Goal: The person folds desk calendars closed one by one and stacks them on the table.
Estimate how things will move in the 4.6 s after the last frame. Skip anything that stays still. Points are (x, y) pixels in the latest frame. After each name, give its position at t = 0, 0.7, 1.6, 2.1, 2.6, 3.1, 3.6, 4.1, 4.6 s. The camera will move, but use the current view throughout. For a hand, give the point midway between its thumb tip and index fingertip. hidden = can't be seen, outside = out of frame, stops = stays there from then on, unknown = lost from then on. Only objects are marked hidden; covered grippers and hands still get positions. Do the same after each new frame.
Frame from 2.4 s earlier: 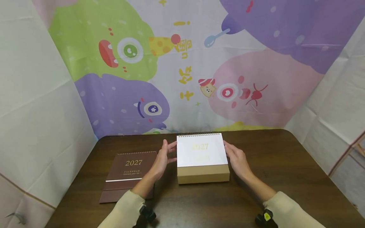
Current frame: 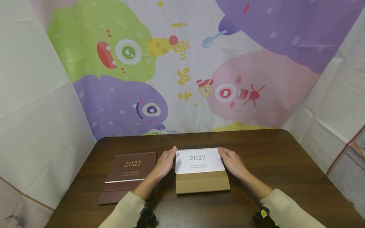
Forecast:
left hand: (176, 145) (188, 153) unknown
right hand: (215, 146) (204, 150) (198, 163) (198, 165) (197, 165) (197, 165) (196, 165) (197, 164) (203, 162)

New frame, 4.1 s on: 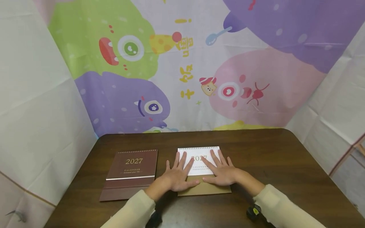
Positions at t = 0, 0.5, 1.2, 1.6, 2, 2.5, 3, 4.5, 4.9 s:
white 2027 desk calendar with tan base: (202, 171) (203, 171) (202, 171) (203, 171) (202, 171) (202, 168) (202, 167) (199, 167) (193, 167)
left hand: (194, 165) (190, 164) (183, 156) (184, 156) (183, 155) (182, 154) (183, 153) (181, 160) (175, 160)
right hand: (198, 163) (204, 161) (209, 155) (209, 155) (209, 153) (209, 151) (208, 152) (204, 158) (200, 160)

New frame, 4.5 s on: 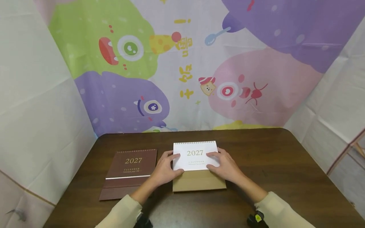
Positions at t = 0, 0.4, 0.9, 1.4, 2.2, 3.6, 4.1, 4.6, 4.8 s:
white 2027 desk calendar with tan base: (198, 166) (193, 167) (185, 166) (177, 167) (159, 168) (137, 169) (132, 170) stops
left hand: (180, 159) (175, 159) (169, 158) (162, 157) (146, 158) (126, 157) (122, 158) stops
right hand: (203, 158) (199, 159) (193, 158) (185, 158) (170, 159) (150, 160) (146, 162) (144, 164) (143, 164)

